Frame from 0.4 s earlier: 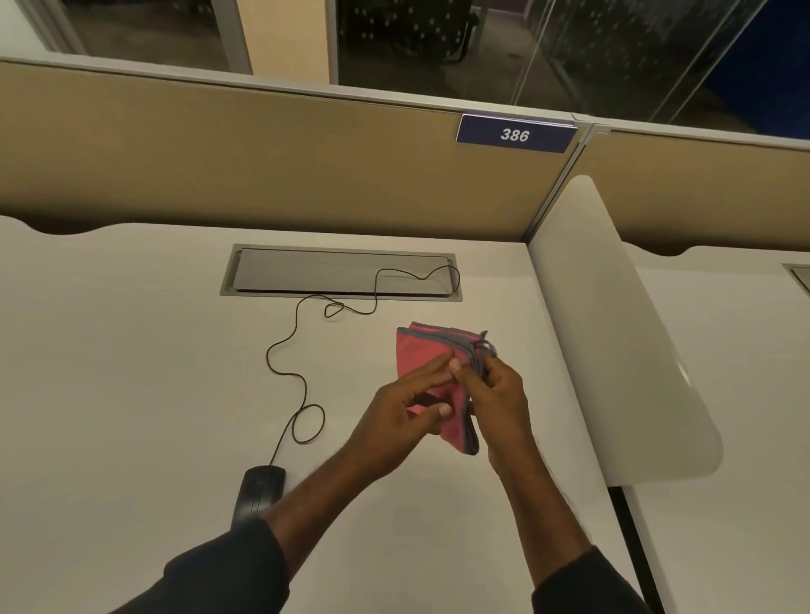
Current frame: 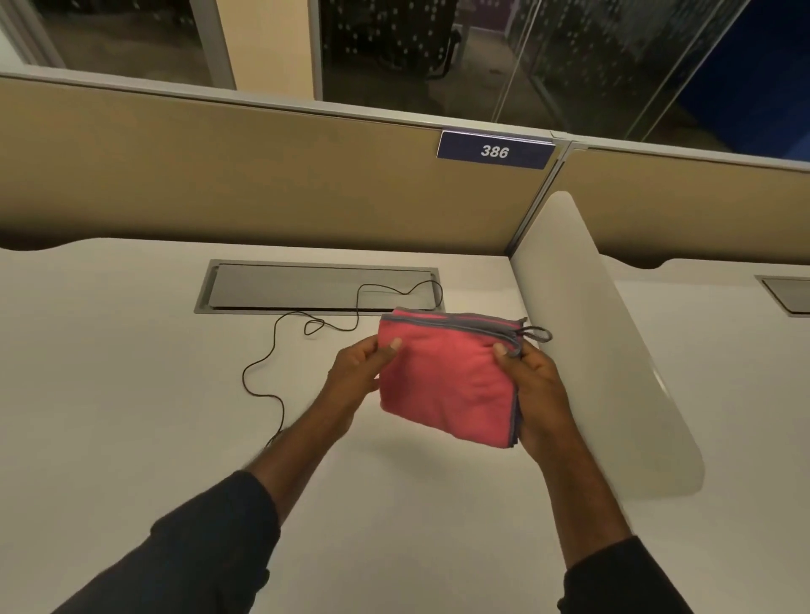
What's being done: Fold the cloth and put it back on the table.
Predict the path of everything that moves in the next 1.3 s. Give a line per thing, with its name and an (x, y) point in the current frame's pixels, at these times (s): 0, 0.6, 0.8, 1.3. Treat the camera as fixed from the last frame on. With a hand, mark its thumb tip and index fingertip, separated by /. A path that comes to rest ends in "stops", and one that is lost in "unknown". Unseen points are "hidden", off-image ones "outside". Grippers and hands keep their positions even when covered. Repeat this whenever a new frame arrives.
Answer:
pink cloth with grey trim: (449, 379) (469, 352) (465, 355) (463, 357)
left hand: (402, 342)/(407, 336) (430, 341)/(424, 333) (432, 343)/(422, 335) (415, 333)/(415, 337)
right hand: (493, 345)/(483, 333) (503, 333)/(502, 328) (498, 335)/(498, 331) (510, 328)/(506, 328)

